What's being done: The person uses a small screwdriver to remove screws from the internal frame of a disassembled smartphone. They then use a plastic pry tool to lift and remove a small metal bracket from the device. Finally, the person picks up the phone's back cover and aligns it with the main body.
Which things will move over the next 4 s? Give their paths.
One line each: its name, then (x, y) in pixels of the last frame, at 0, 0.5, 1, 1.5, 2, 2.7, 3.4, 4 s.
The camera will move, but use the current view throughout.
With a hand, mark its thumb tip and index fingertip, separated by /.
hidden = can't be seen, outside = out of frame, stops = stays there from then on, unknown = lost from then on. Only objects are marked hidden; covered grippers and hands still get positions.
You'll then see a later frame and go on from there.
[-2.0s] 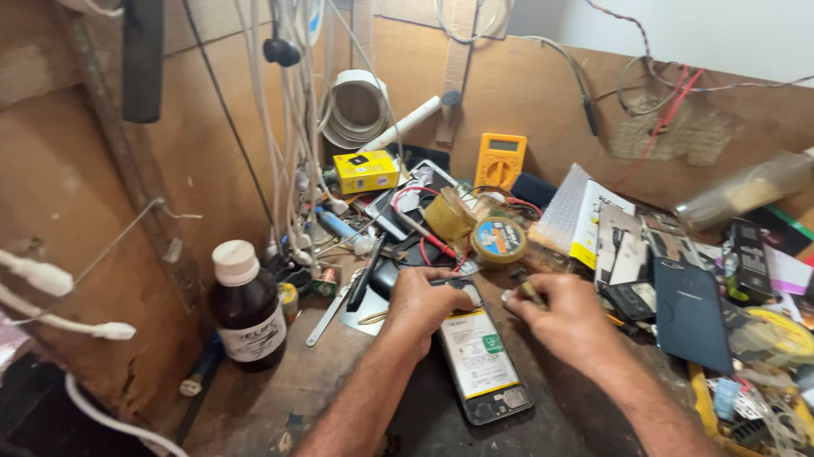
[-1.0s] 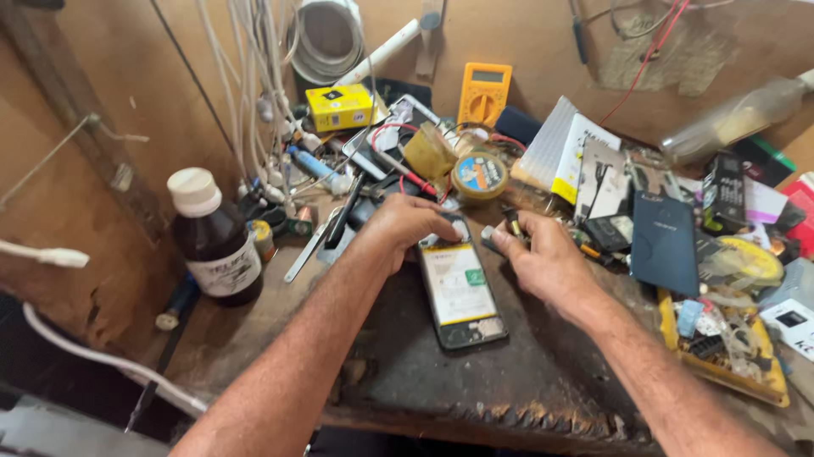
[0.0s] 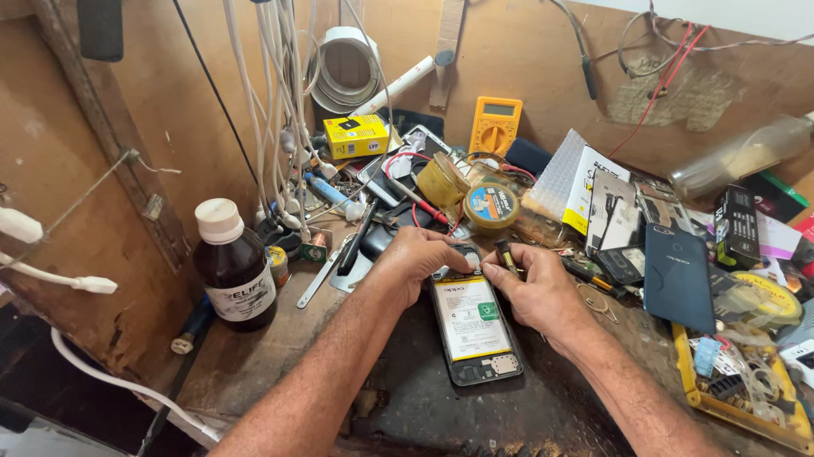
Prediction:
right hand: (486, 266)/(483, 269) (488, 270)/(485, 271) (490, 272)/(488, 270) (485, 265)/(488, 272) (485, 267)/(499, 269) (487, 265)/(503, 267) (486, 265)/(503, 268) (481, 269)/(498, 273)

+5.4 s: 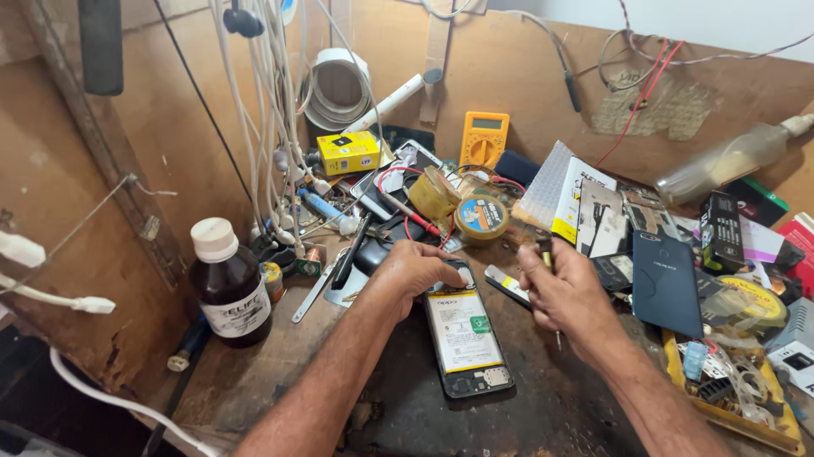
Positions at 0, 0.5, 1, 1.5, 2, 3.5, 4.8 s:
small yellow screwdriver with black cap: (548, 264) (527, 267) (552, 260) (573, 274) (559, 277) (500, 268) (503, 271)
right hand: (522, 252)/(522, 265) (530, 243)/(516, 249) (568, 232)/(552, 245) (553, 277)/(562, 272) (540, 288)/(552, 277) (478, 277)/(473, 281) (481, 281)/(485, 283)

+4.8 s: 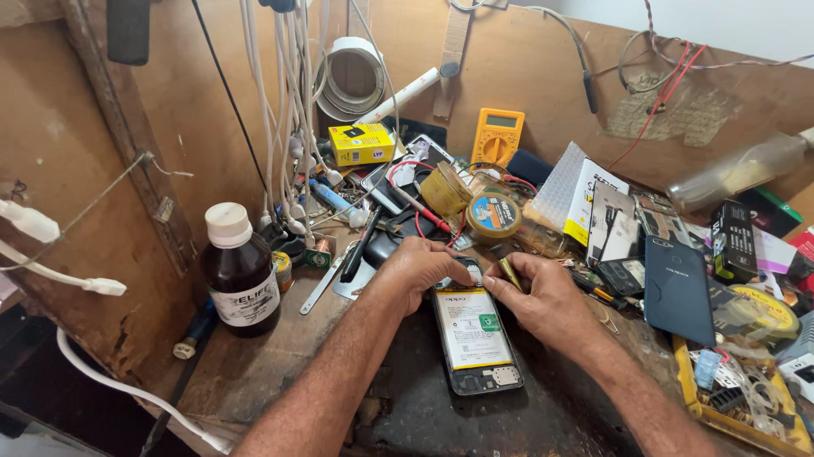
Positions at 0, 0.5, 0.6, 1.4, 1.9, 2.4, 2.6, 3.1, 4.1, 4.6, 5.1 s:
small yellow screwdriver with black cap: (509, 272) (498, 271) (498, 271) (495, 270) (485, 267) (500, 268) (506, 266) (555, 260) (530, 289) stops
right hand: (487, 280)/(490, 282) (487, 278)/(499, 279) (488, 278)/(502, 281) (490, 279)/(505, 279) (485, 279)/(499, 276) (481, 278)/(498, 277) (489, 276)/(500, 281) (536, 260)/(533, 257) (524, 295)/(542, 274) stops

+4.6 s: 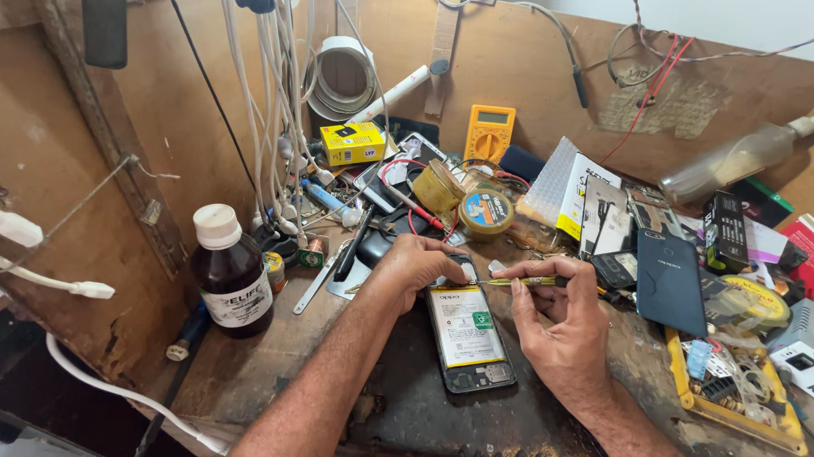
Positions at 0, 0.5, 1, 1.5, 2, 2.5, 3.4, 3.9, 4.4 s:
small yellow screwdriver with black cap: (527, 281) (527, 280) (531, 278) (533, 276) (535, 275) (535, 275) (513, 255) (507, 253) (505, 250)
right hand: (518, 288)/(537, 270) (518, 286)/(537, 268) (521, 282)/(544, 265) (525, 278)/(546, 261) (526, 278)/(549, 259) (527, 277)/(550, 259) (506, 257)/(521, 234) (497, 250)/(511, 226) (501, 250)/(508, 224)

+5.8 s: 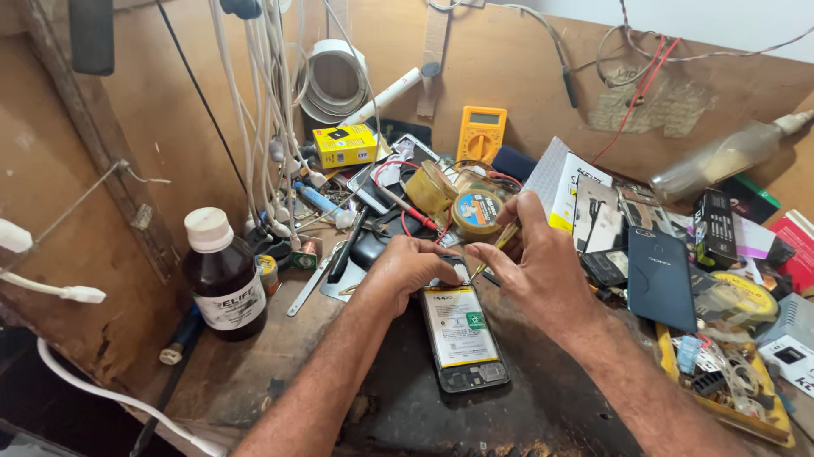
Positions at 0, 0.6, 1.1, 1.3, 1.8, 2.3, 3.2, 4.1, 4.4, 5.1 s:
small yellow screwdriver with black cap: (497, 248) (494, 245) (499, 244) (501, 246) (495, 243) (496, 245) (500, 246) (525, 257) (530, 251) (516, 251)
right hand: (479, 247)/(504, 220) (480, 251)/(497, 222) (482, 252)/(502, 227) (484, 253)/(500, 223) (478, 257)/(493, 228) (483, 255)/(499, 229) (484, 253)/(503, 231) (512, 254)/(537, 228) (521, 249)/(542, 226) (505, 253)/(526, 228)

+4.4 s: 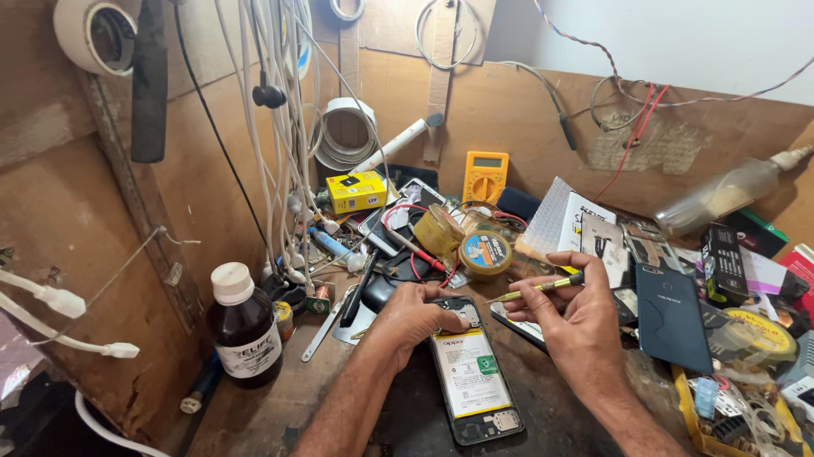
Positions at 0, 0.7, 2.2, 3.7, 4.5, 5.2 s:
small yellow screwdriver with black cap: (539, 288) (524, 289) (513, 308) (509, 296) (536, 295) (536, 293)
left hand: (465, 327)/(464, 302) (463, 329)/(467, 299) (459, 312)/(465, 300) (462, 312)/(470, 300) (461, 309)/(467, 298) (456, 289)/(459, 288)
right hand: (530, 287)/(550, 263) (514, 291)/(534, 266) (499, 314)/(519, 282) (500, 301)/(515, 273) (526, 287)/(547, 269) (537, 281)/(554, 273)

